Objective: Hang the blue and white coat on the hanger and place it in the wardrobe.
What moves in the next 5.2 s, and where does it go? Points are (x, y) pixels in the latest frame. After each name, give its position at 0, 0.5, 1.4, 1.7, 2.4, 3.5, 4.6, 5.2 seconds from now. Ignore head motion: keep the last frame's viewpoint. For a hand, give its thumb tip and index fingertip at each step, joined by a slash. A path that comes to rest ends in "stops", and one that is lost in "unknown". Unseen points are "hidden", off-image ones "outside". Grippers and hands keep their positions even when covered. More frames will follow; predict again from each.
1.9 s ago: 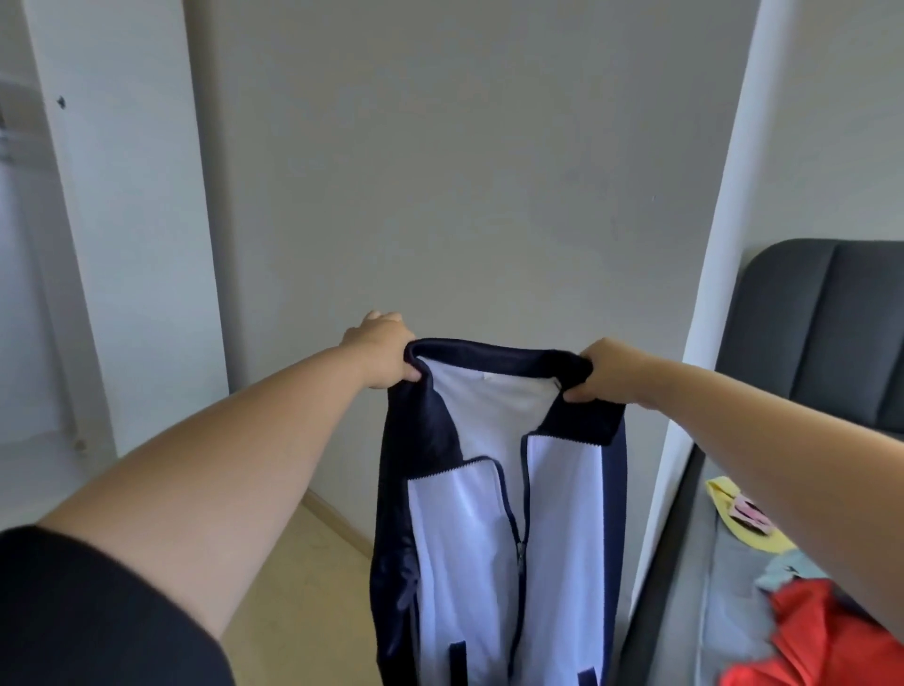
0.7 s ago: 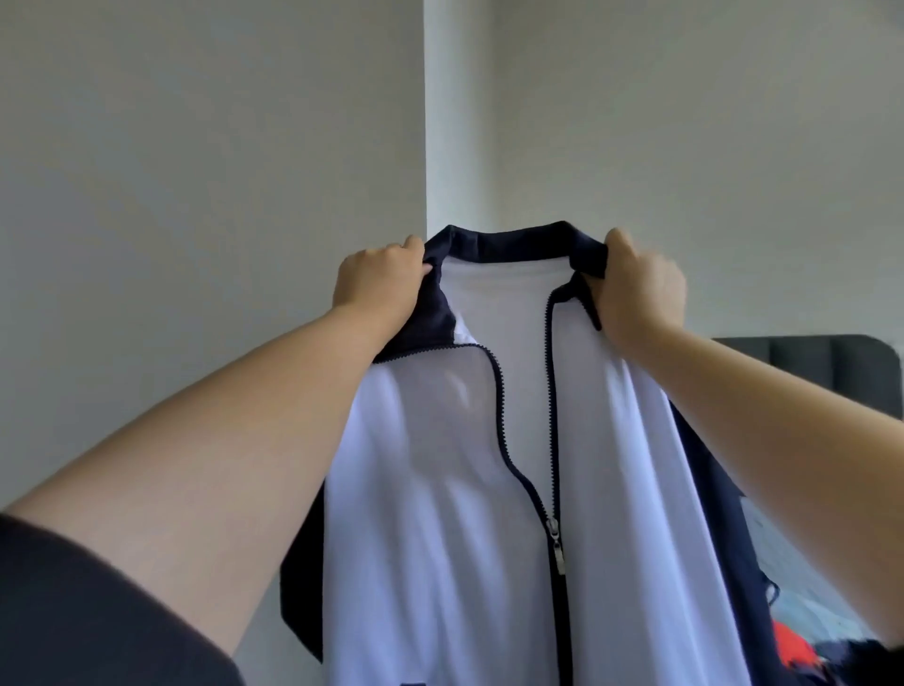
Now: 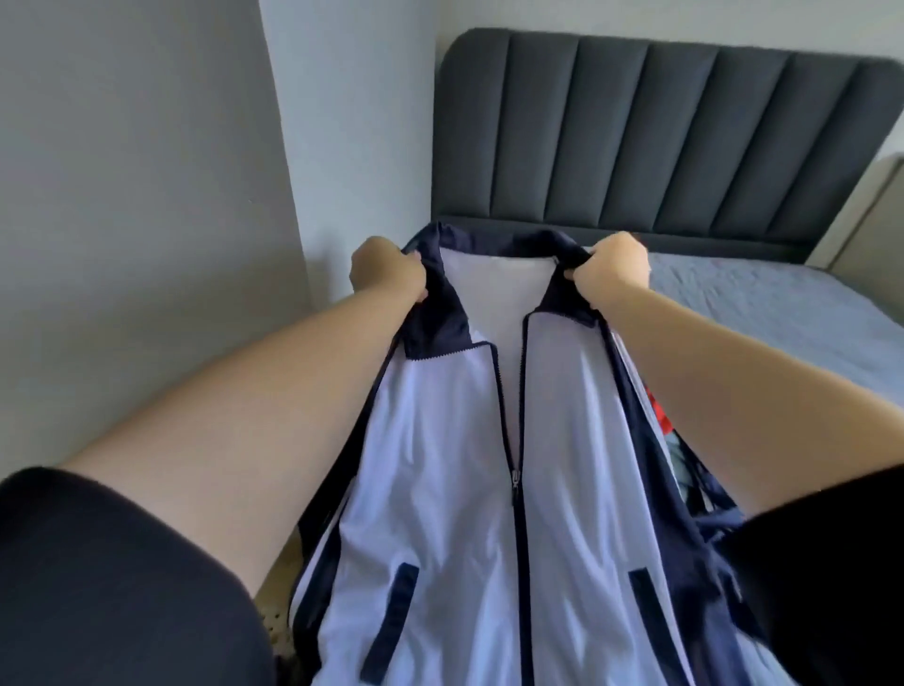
navy and white zip jacket: (516, 495) (504, 539) (499, 517) (495, 535) (492, 533) (491, 547) (499, 553) (499, 553)
white wire hanger: hidden (903, 641) (903, 641) (903, 641) (903, 641) (903, 641) (564, 370) (506, 446)
left hand: (409, 254)/(410, 271) (420, 550)/(410, 509) (341, 580)/(328, 594) (273, 591)/(265, 580) (386, 681)/(411, 669) outside/(581, 680) (418, 615)/(427, 572) (349, 552)/(299, 515)
right hand: (570, 264)/(585, 273) (478, 541)/(496, 502) (468, 543)/(486, 500) (456, 603)/(476, 553) outside outside (635, 579)/(607, 568) (570, 535)/(609, 592)

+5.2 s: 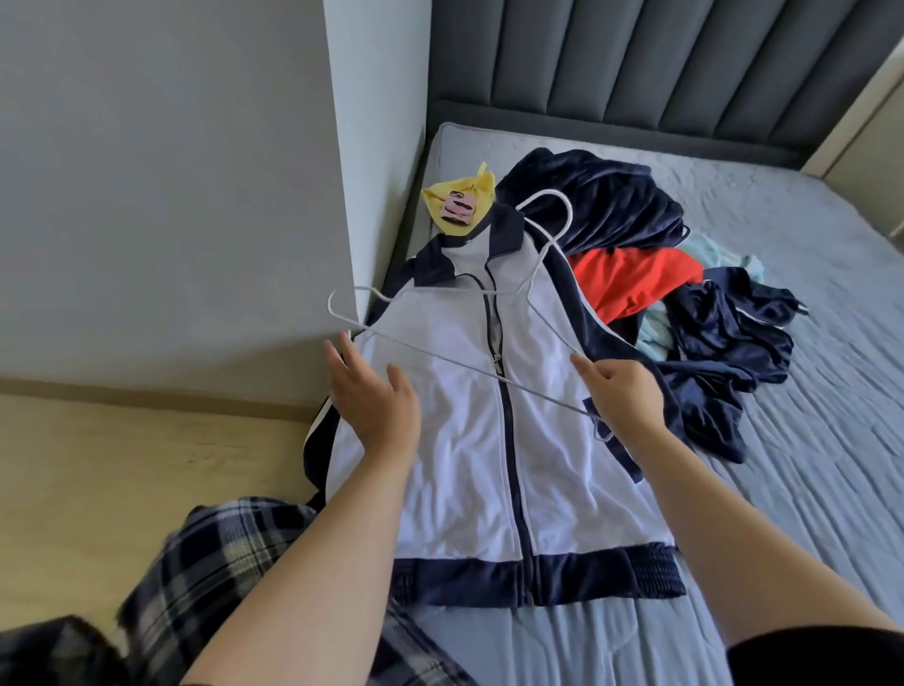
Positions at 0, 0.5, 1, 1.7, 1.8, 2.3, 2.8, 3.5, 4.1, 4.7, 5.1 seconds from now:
navy and white zip jacket: (503, 396) (503, 396) (503, 396) (503, 396) (510, 393) (509, 397) (508, 400) (506, 382) (502, 396) (474, 418) (469, 418)
white wire hanger: (501, 332) (486, 371) (535, 339) (543, 358) (543, 356) (545, 359) (545, 355) (549, 307) (488, 296) (389, 308) (349, 292)
left hand: (385, 368)/(339, 337) (332, 365)/(354, 361) (405, 353)/(415, 345) (427, 297)/(431, 270) (432, 283)/(435, 256) (439, 279)/(437, 291) (437, 302)/(426, 309) (390, 340)/(384, 351) (465, 363)/(458, 377) (335, 326)/(329, 338) (303, 321)/(306, 346)
right hand: (575, 354)/(605, 395) (555, 377)/(576, 402) (525, 372)/(565, 328) (528, 361)/(572, 357) (528, 361)/(572, 358) (530, 368)/(571, 360) (530, 371)/(571, 358) (543, 332)/(575, 291) (474, 333)/(493, 272) (418, 336)/(404, 260) (436, 344)/(454, 341)

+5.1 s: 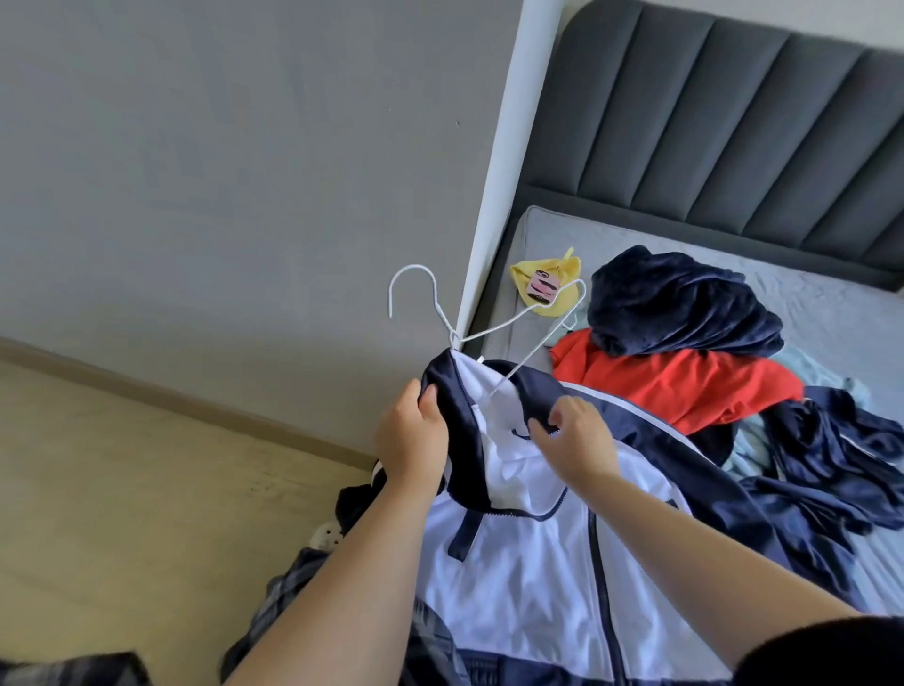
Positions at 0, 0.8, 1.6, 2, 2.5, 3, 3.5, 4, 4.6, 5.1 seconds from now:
navy and white zip jacket: (579, 516) (579, 527) (583, 524) (554, 528) (363, 248) hidden hidden hidden (16, 511) outside
white wire hanger: (473, 368) (501, 390) (490, 381) (470, 372) outside outside outside hidden outside outside
left hand: (423, 386)/(425, 412) (447, 403)/(438, 434) (440, 416)/(444, 432) (415, 378)/(417, 400) outside outside outside outside outside outside
right hand: (533, 426)/(553, 427) (572, 405)/(581, 409) (502, 380)/(503, 395) (493, 366)/(515, 378) outside outside outside/(183, 2) unknown

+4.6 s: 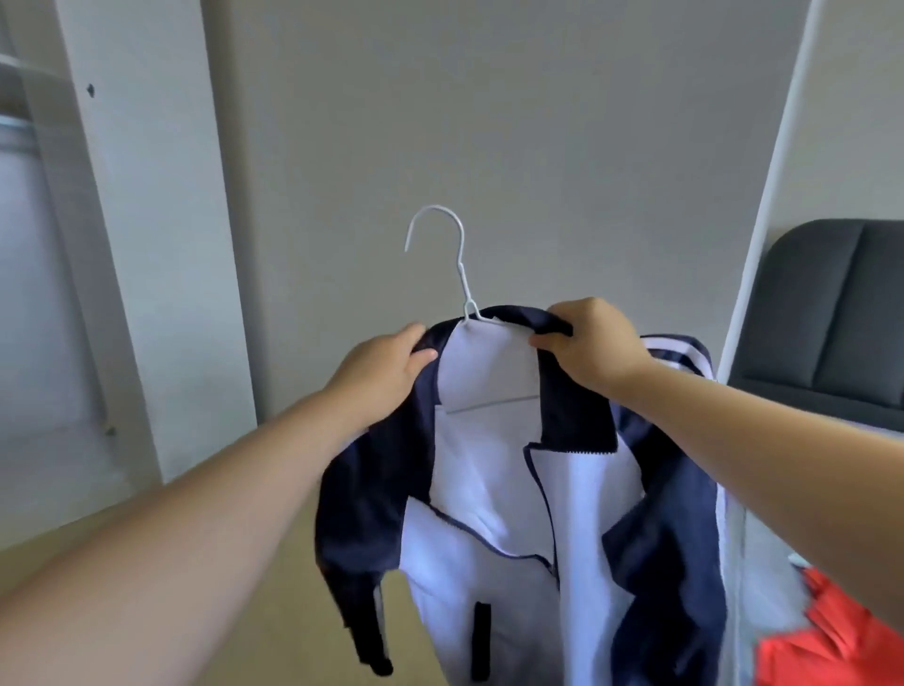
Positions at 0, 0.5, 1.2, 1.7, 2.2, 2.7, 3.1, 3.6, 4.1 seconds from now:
navy and white zip jacket: (537, 559) (468, 570) (426, 604) (468, 595) (505, 603) (508, 596) (506, 619) stops
white wire hanger: (477, 347) (479, 350) (473, 401) (490, 371) (515, 401) (523, 399) (549, 433) (536, 422) (530, 420)
left hand: (429, 352)/(426, 360) (422, 347)/(400, 367) (418, 382)/(418, 377) (446, 346)/(449, 343) (471, 386)/(480, 373) (492, 389)/(470, 398) (507, 412)/(479, 418) (517, 402)/(482, 402) (499, 401)/(472, 404)
right hand: (535, 335)/(555, 345) (516, 374)/(551, 384) (488, 402)/(501, 423) (518, 361)/(534, 378) (538, 393)/(549, 391) (543, 391)/(573, 389) (563, 385)/(532, 413) (561, 377)/(577, 377) (553, 428)/(581, 442)

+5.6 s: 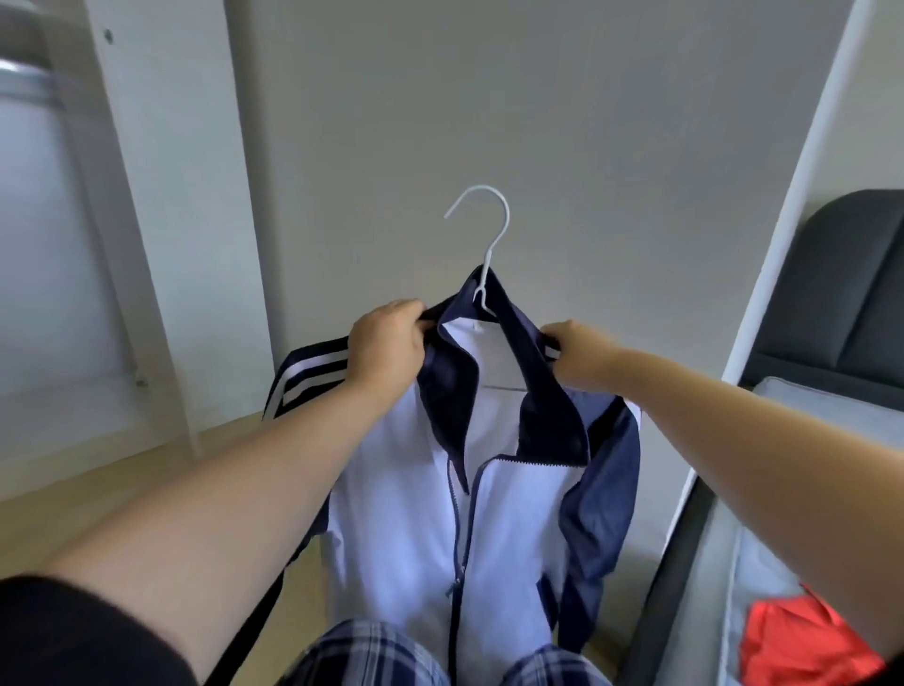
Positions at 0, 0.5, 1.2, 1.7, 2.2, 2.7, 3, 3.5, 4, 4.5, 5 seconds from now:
navy and white zip jacket: (463, 523) (516, 433) outside outside outside outside outside outside outside outside outside
white wire hanger: (480, 328) (520, 55) (543, 394) hidden hidden hidden hidden hidden hidden hidden hidden
left hand: (398, 324)/(409, 326) (382, 48)/(406, 68) (490, 394)/(471, 400) (468, 568)/(471, 582) outside outside outside outside outside outside outside
right hand: (551, 361)/(554, 364) (701, 101)/(675, 94) (658, 409)/(641, 422) (587, 578)/(572, 552) outside outside outside outside outside outside (575, 650)/(573, 679)

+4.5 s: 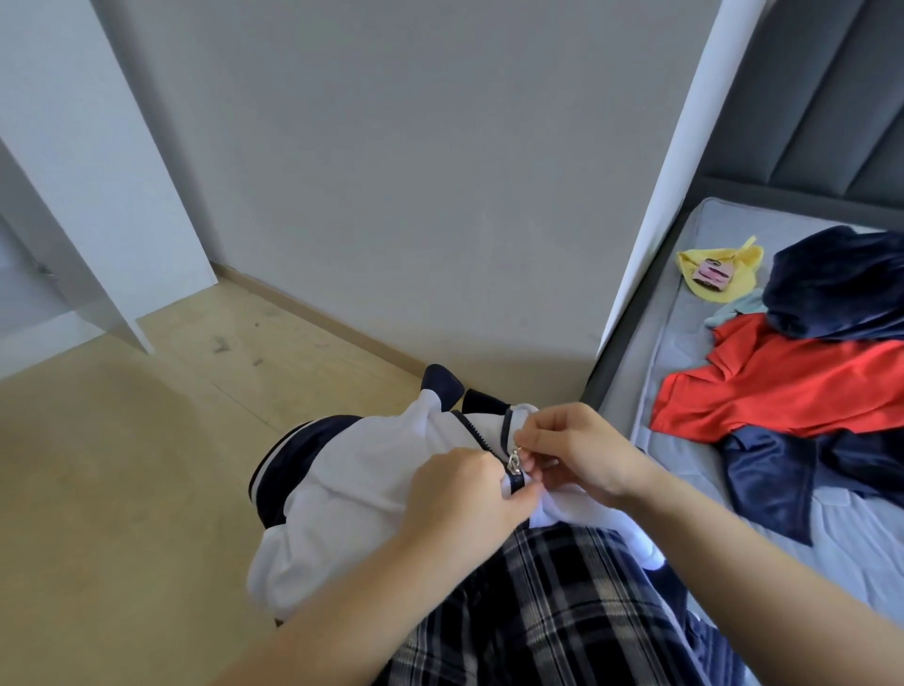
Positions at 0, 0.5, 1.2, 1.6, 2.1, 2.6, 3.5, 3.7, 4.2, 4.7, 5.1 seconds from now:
navy and white zip jacket: (473, 481) (471, 483) (494, 477) (504, 468) (518, 467) (504, 490) (503, 460) (501, 428) (440, 101) (438, 159) (417, 228)
white wire hanger: hidden hidden hidden hidden hidden hidden (467, 312) (462, 270) outside outside outside
left hand: (539, 476)/(491, 509) (513, 495)/(474, 511) (522, 418)/(493, 418) (555, 391)/(504, 413) (532, 350)/(513, 363) (512, 370)/(491, 365) (523, 363)/(492, 375) (520, 331)/(494, 346) (448, 57)/(446, 13) outside outside
right hand: (513, 441)/(529, 465) (515, 407)/(513, 422) (530, 362)/(536, 370) (546, 289)/(542, 302) (532, 284)/(532, 297) (524, 417)/(524, 424) (526, 329)/(524, 336) (529, 275)/(518, 278) outside outside (517, 4)/(527, 10)

